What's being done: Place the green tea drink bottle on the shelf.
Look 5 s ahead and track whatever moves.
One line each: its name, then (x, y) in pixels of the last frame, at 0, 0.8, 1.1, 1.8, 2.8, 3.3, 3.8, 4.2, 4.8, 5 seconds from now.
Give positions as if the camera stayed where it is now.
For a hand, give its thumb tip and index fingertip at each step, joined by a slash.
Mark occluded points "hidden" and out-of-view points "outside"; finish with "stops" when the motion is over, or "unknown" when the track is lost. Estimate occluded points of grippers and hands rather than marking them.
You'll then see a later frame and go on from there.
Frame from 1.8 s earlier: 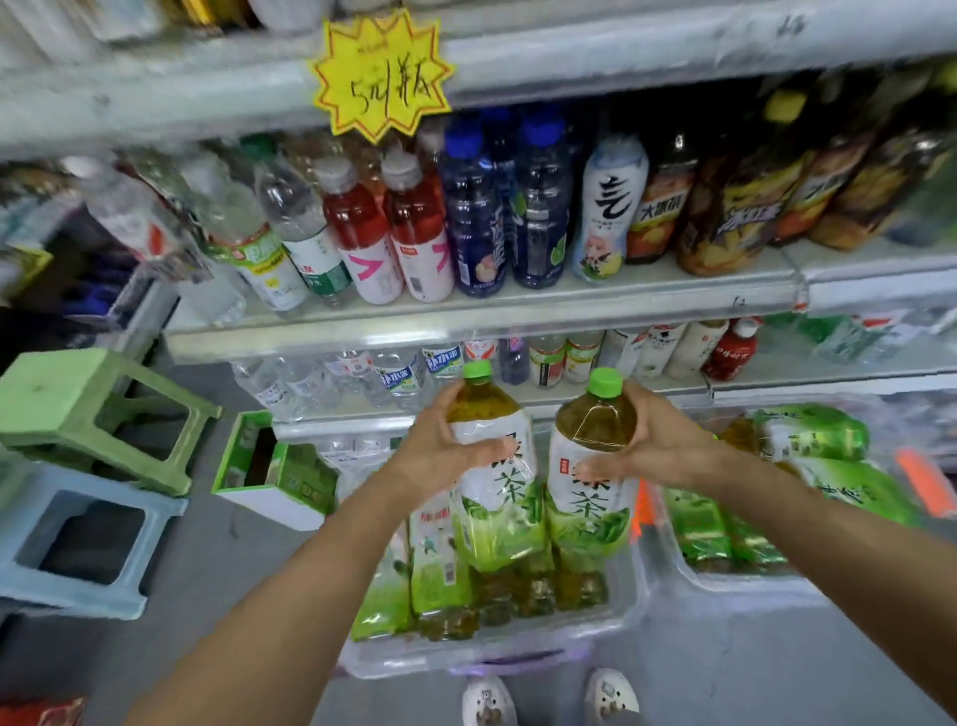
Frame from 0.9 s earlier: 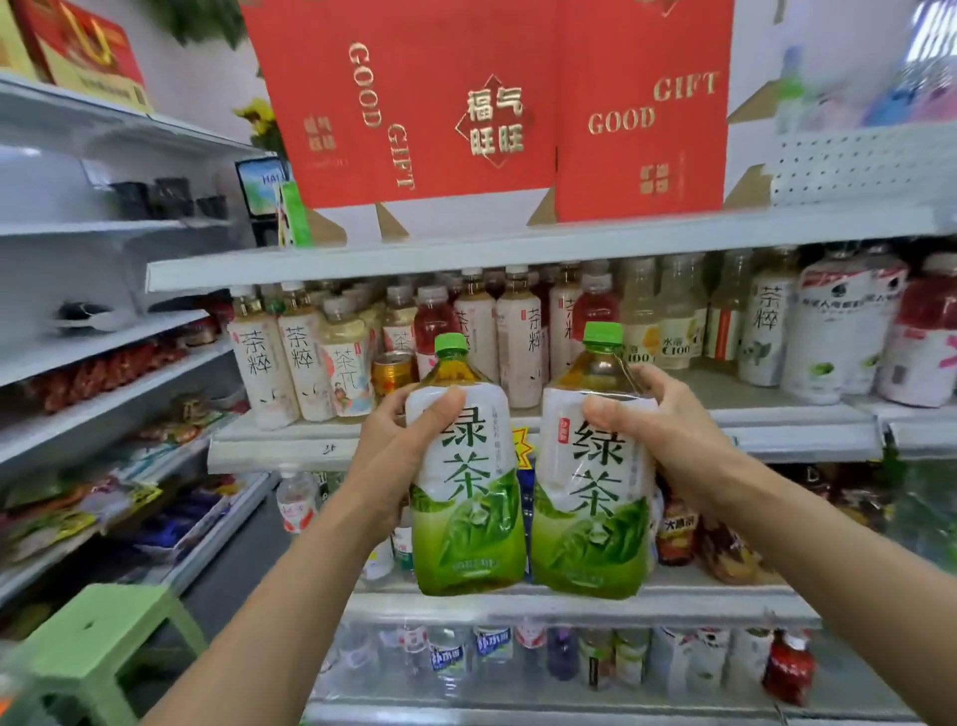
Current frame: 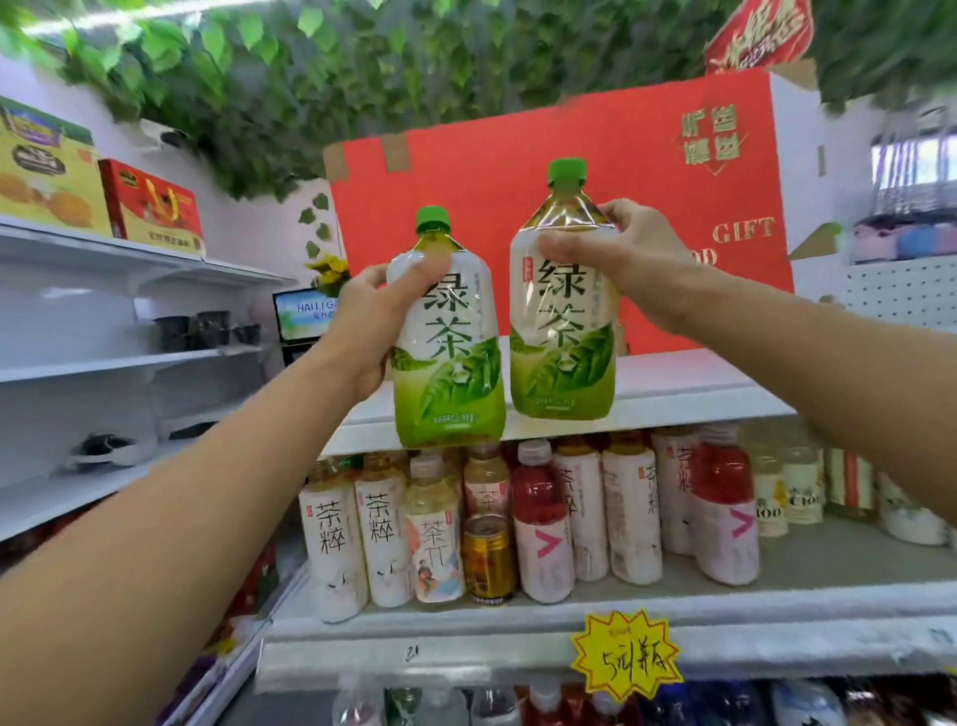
white-label green tea bottle: (564, 299) (540, 307) (538, 305) (531, 309) (513, 331) stops
left hand: (454, 258)/(428, 272) (469, 337)/(416, 295) (467, 365)/(423, 308) (463, 363)/(432, 318) (476, 376)/(438, 328) outside/(478, 640) outside outside outside outside
right hand: (536, 243)/(566, 221) (509, 337)/(566, 270) (505, 358)/(551, 316) (517, 356)/(535, 333) (515, 388)/(532, 339) (549, 711)/(557, 625) outside outside outside outside

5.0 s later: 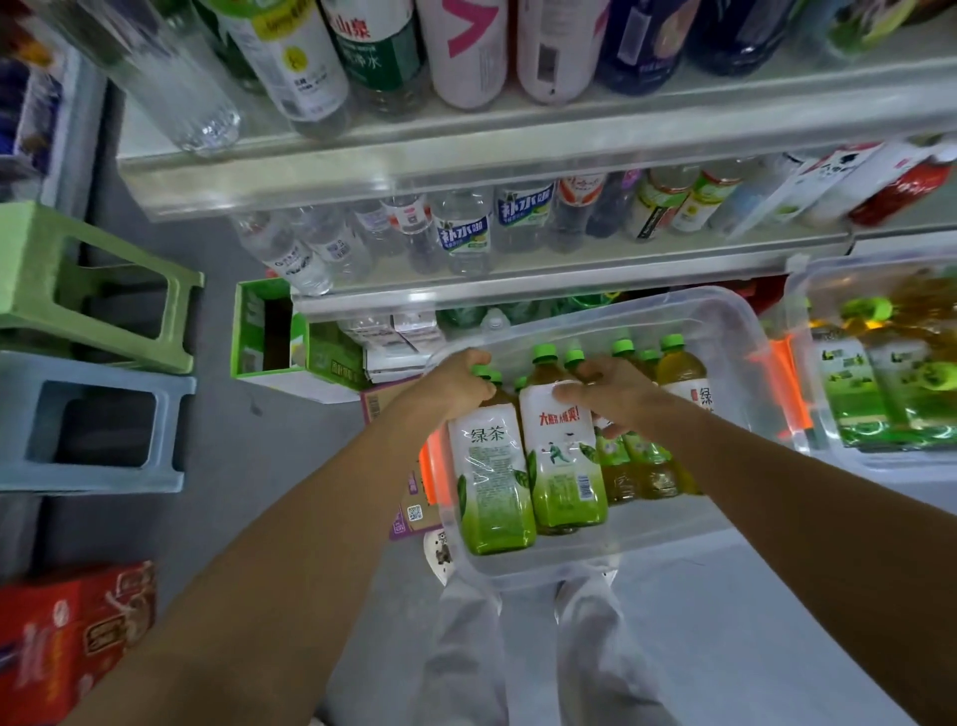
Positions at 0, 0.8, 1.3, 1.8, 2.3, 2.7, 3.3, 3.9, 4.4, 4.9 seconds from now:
white-label green tea bottle: (490, 467) (506, 471) (507, 468) (615, 411) hidden hidden hidden hidden hidden hidden
white-label green tea bottle: (562, 446) (589, 453) (594, 454) (842, 448) hidden hidden hidden hidden hidden hidden
left hand: (489, 387)/(488, 352) (551, 431)/(479, 367) (535, 428)/(474, 357) (575, 336)/(544, 275) unknown
right hand: (556, 392)/(575, 377) (584, 394)/(590, 379) (567, 449)/(601, 425) (798, 415)/(710, 355) unknown

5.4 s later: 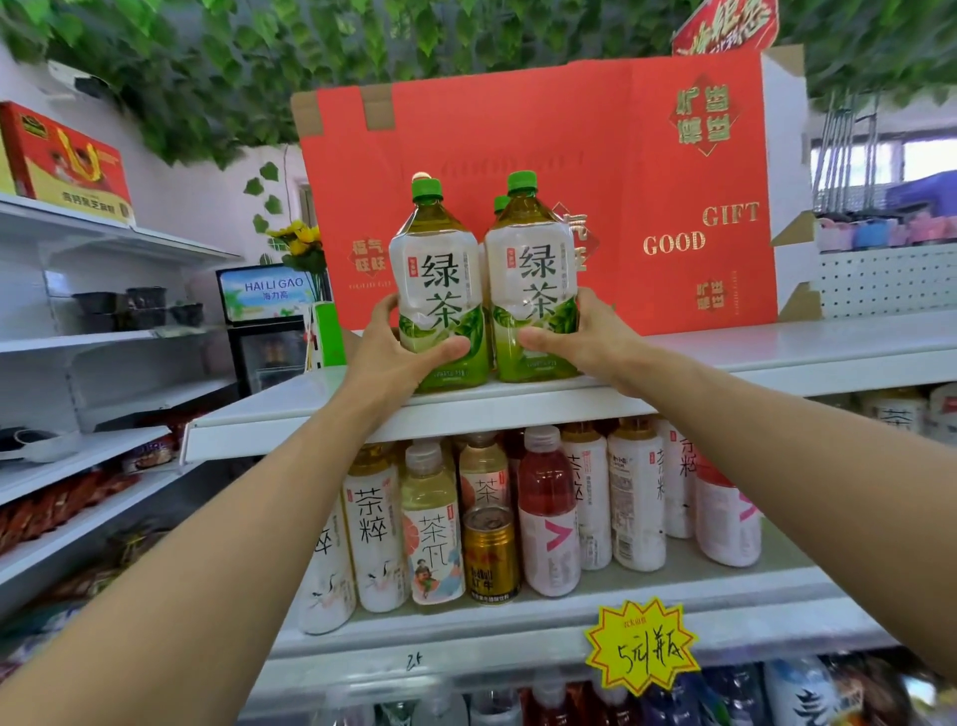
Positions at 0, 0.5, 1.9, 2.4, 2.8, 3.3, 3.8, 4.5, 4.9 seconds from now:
white-label green tea bottle: (531, 284) (532, 265) stops
left hand: (471, 343)/(405, 294) (541, 466)/(469, 388) outside outside outside outside outside outside outside
right hand: (518, 335)/(552, 297) (622, 453)/(631, 387) outside outside outside outside outside outside outside

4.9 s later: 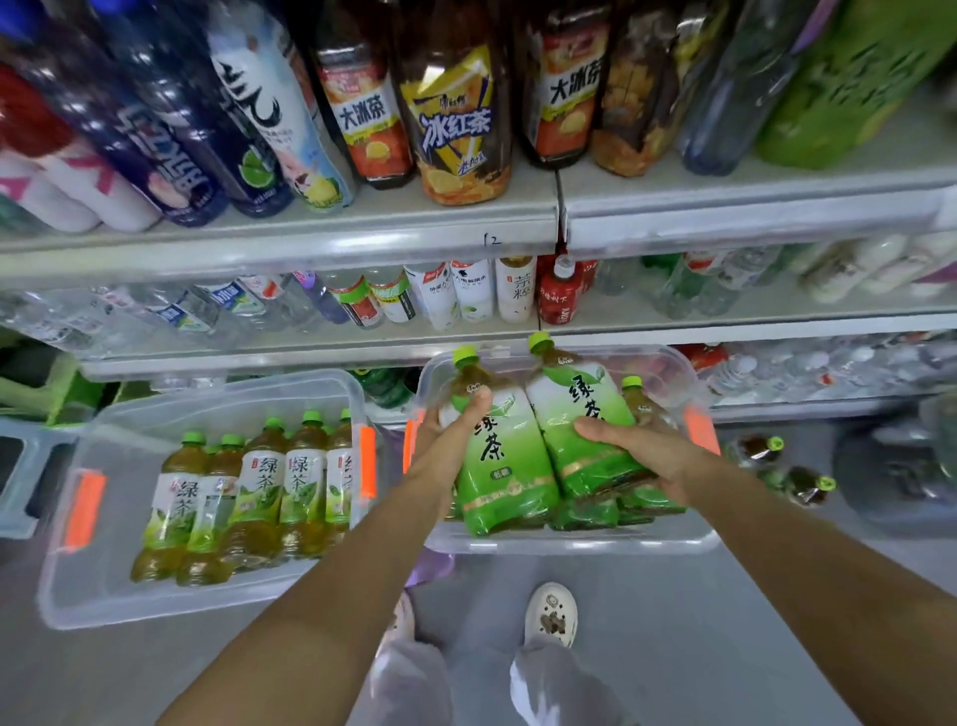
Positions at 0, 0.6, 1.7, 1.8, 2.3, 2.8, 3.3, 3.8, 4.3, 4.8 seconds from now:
green-label green tea bottle: (498, 446) (241, 293) hidden hidden hidden hidden hidden hidden hidden hidden
green-label green tea bottle: (583, 421) (412, 247) hidden hidden hidden hidden hidden hidden hidden hidden
left hand: (485, 388)/(447, 389) (159, 160)/(245, 181) unknown
right hand: (568, 419)/(606, 406) (350, 236)/(421, 219) unknown

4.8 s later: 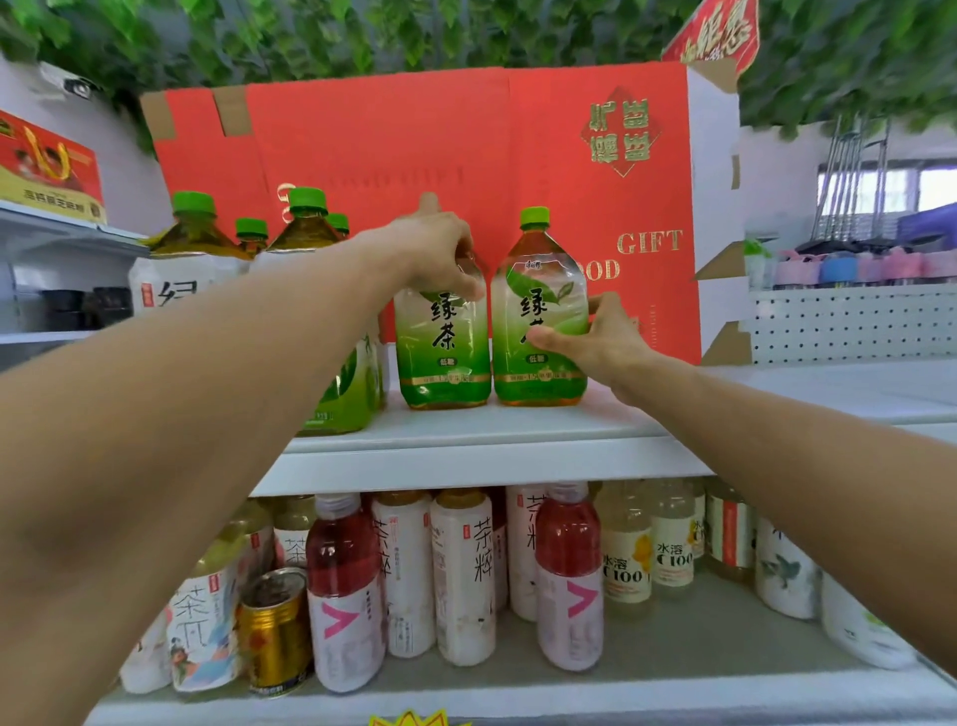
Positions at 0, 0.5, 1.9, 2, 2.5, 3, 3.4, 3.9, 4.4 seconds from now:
left hand: (485, 294)/(463, 252) (472, 295)/(445, 255) outside outside outside outside outside outside outside
right hand: (530, 334)/(571, 315) (516, 336)/(548, 323) outside outside outside outside outside outside outside

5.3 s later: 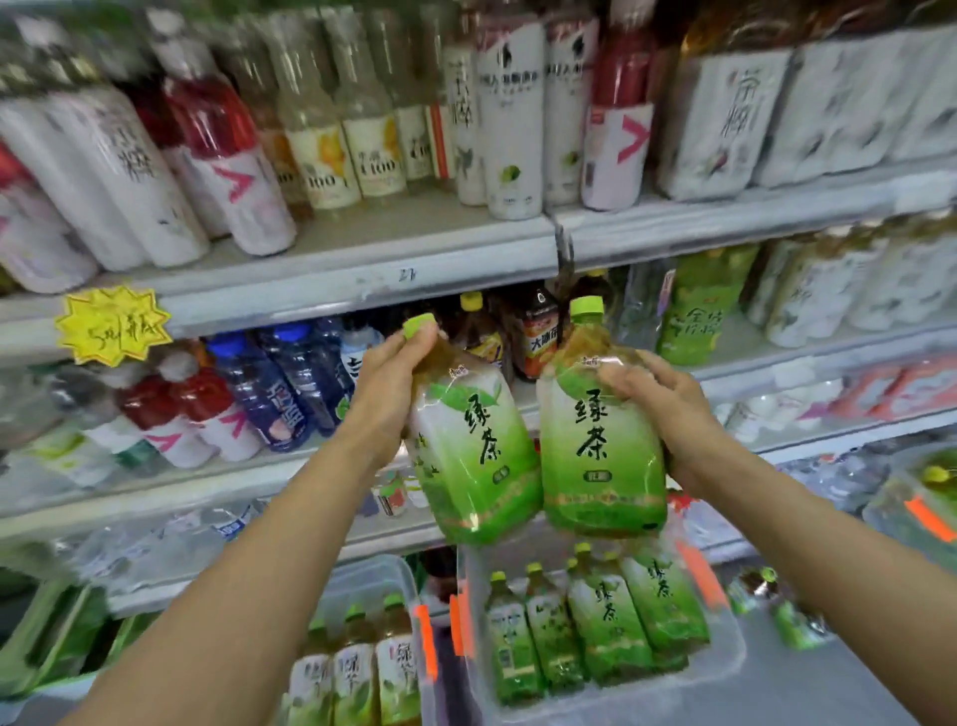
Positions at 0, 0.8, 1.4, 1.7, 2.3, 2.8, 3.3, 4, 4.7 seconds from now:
green-label green tea bottle: (470, 439) outside outside outside outside outside outside outside outside
green-label green tea bottle: (600, 427) outside outside outside outside outside stops
left hand: (435, 329)/(449, 341) outside outside outside outside outside outside outside outside
right hand: (595, 375)/(597, 365) outside outside outside outside outside outside outside outside

